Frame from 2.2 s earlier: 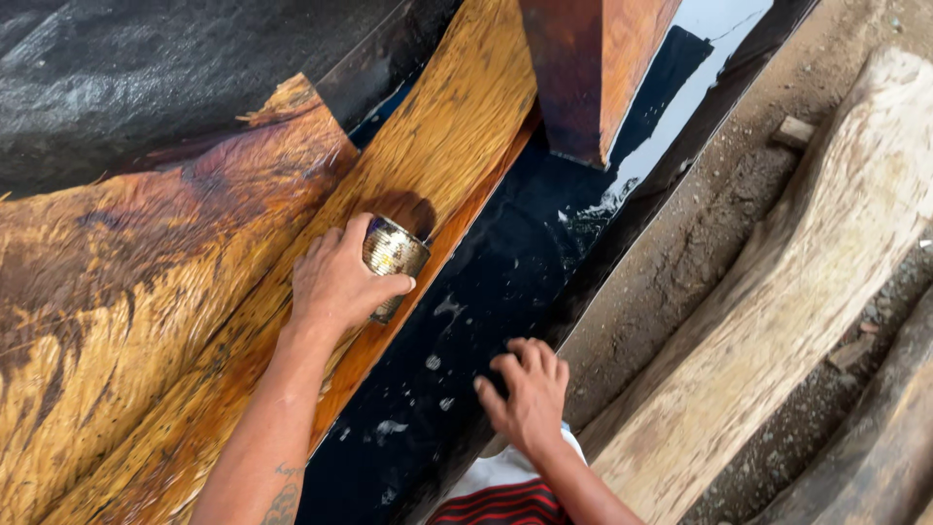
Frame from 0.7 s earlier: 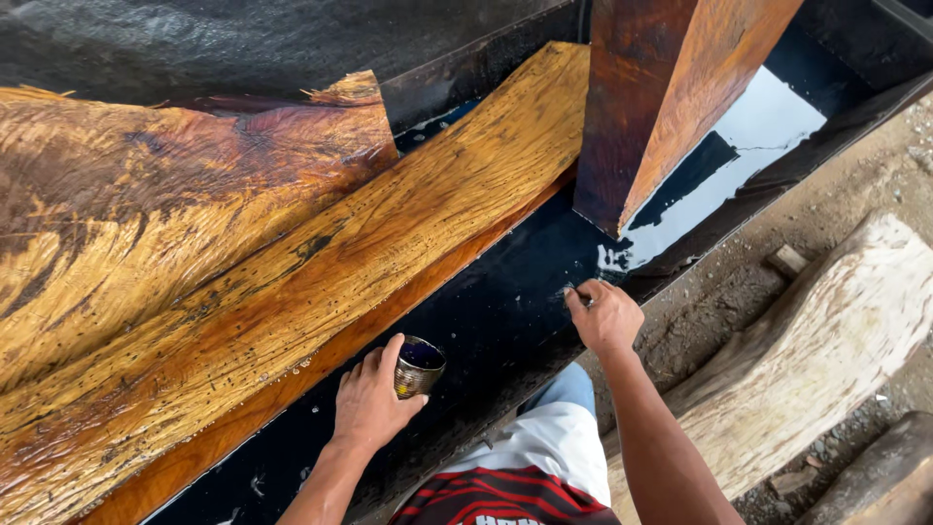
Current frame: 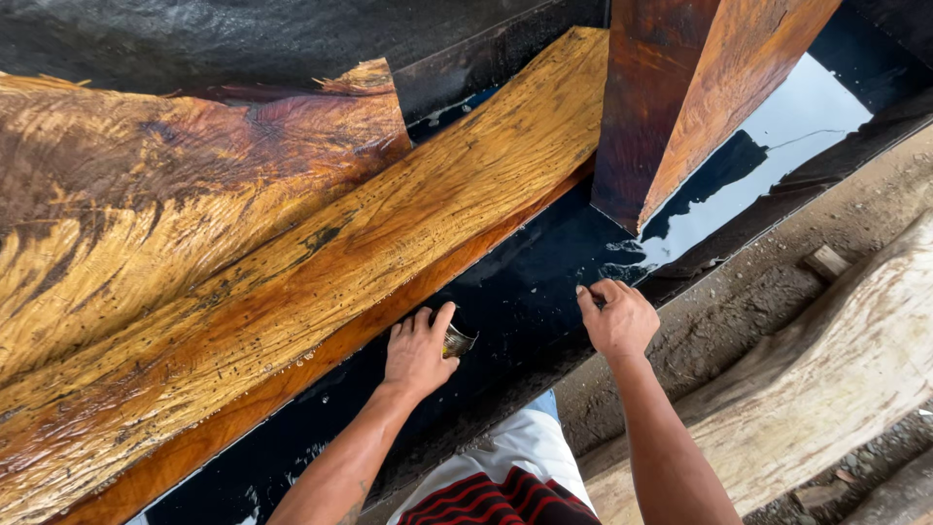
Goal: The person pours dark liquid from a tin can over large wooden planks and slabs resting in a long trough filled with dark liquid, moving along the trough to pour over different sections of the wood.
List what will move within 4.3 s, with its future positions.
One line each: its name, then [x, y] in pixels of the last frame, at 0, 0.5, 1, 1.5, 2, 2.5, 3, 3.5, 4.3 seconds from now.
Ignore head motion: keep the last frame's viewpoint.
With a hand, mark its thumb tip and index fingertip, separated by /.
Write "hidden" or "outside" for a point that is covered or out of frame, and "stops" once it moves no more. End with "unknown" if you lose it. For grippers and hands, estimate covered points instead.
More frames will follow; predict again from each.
ribbed metal tin can: [453, 343] [474, 270] [493, 225] [533, 195] [541, 188] [425, 359] [422, 374] [429, 346] [491, 194]
left hand: [454, 361]/[447, 301] [484, 304]/[450, 228] [498, 243]/[485, 150] [547, 215]/[534, 121] [542, 224]/[529, 137] [429, 387]/[413, 320] [416, 399]/[417, 344] [438, 379]/[409, 319] [498, 222]/[483, 132]

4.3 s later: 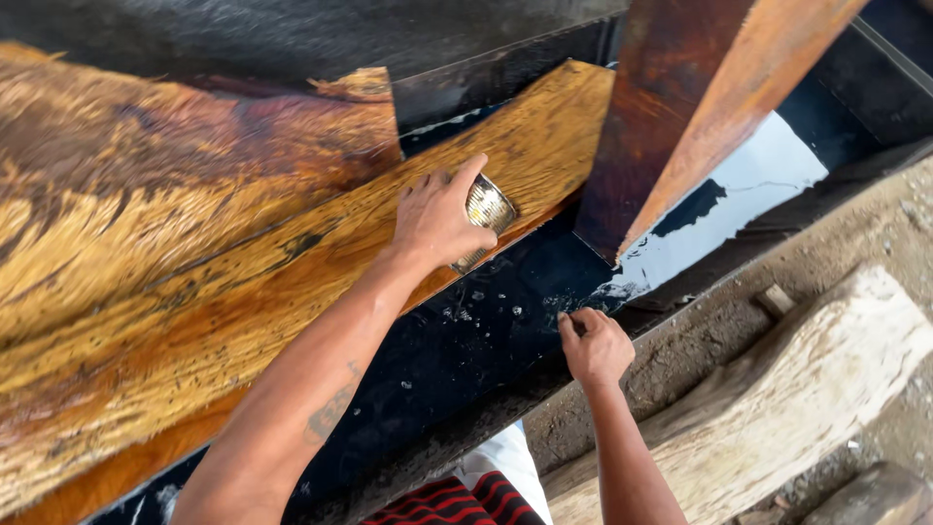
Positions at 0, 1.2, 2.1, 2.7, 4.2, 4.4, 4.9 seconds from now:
ribbed metal tin can: [484, 219] [475, 219] [392, 270] [396, 266] [298, 428] [319, 401] [300, 428]
left hand: [489, 247]/[481, 157] [480, 243]/[484, 163] [402, 296]/[384, 209] [402, 294]/[387, 207] [308, 459]/[260, 403] [337, 428]/[277, 378] [324, 451]/[256, 407]

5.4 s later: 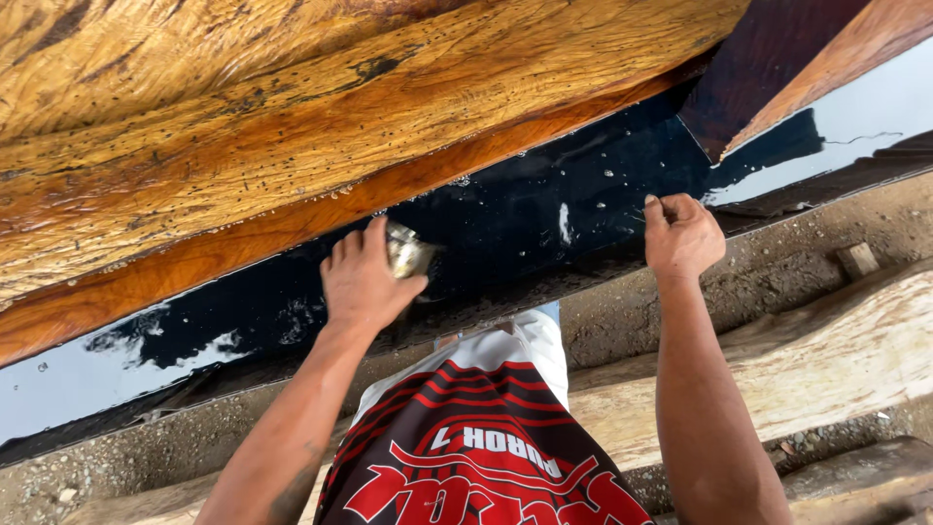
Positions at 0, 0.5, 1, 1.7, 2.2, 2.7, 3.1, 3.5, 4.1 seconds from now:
ribbed metal tin can: [404, 252] [451, 214] [389, 277] [372, 225] [242, 267] [358, 242] [425, 248] [414, 224] [352, 197]
left hand: [421, 284]/[379, 218] [464, 250]/[421, 173] [391, 302]/[372, 243] [392, 253]/[331, 218] [239, 249]/[211, 278] [376, 268]/[320, 225] [422, 274]/[408, 214] [427, 239]/[373, 180] [373, 192]/[323, 157]
right hand: [651, 199]/[660, 211] [652, 200]/[660, 215] [658, 200]/[669, 206] [650, 165]/[661, 179] unknown

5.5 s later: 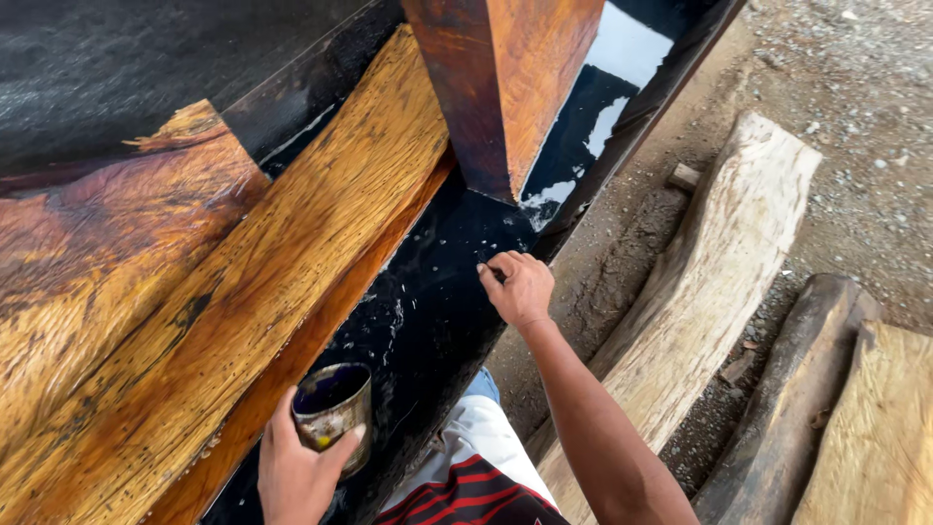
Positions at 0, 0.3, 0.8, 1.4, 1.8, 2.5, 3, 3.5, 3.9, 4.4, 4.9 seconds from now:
ribbed metal tin can: [334, 417] [325, 421] [354, 406] [342, 296] [310, 11] outside outside outside outside outside outside
left hand: [357, 431]/[285, 388] [343, 449]/[285, 394] [367, 430]/[331, 370] [366, 317]/[285, 258] [344, 36]/outside outside outside outside outside outside outside

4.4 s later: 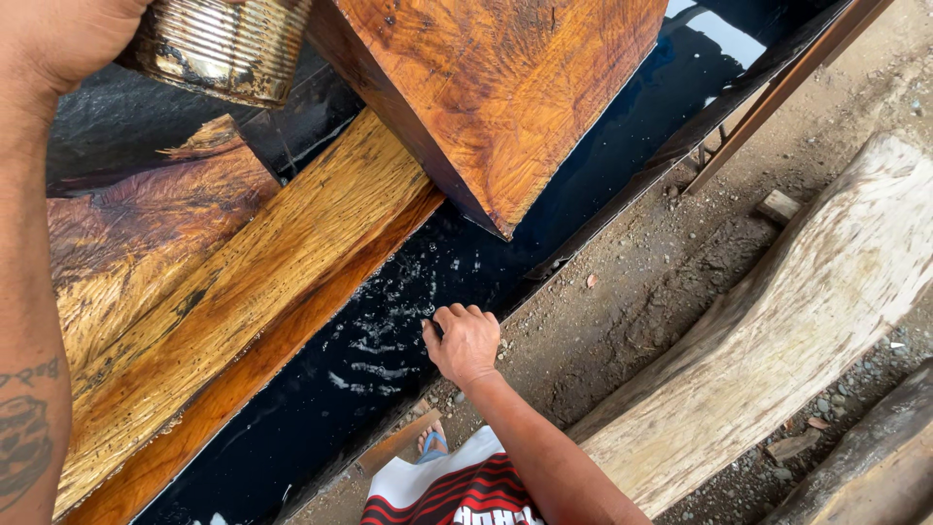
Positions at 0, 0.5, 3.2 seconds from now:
ribbed metal tin can: [222, 38] [232, 25] [205, 12]
left hand: [235, 14]/[209, 0] outside outside

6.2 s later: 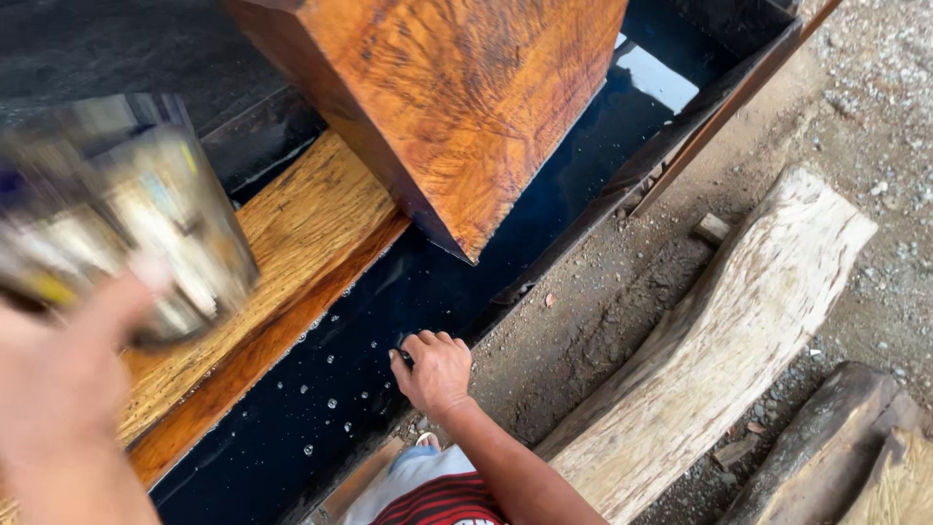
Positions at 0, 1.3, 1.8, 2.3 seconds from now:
ribbed metal tin can: [124, 226] [631, 164] [724, 38] [669, 84]
left hand: [180, 279]/[12, 180] [544, 342]/[495, 312] [427, 382]/[403, 404] [429, 374]/[428, 399]
right hand: [394, 353]/[409, 358] [652, 191]/[638, 134] [726, 65]/outside [692, 91]/[661, 61]

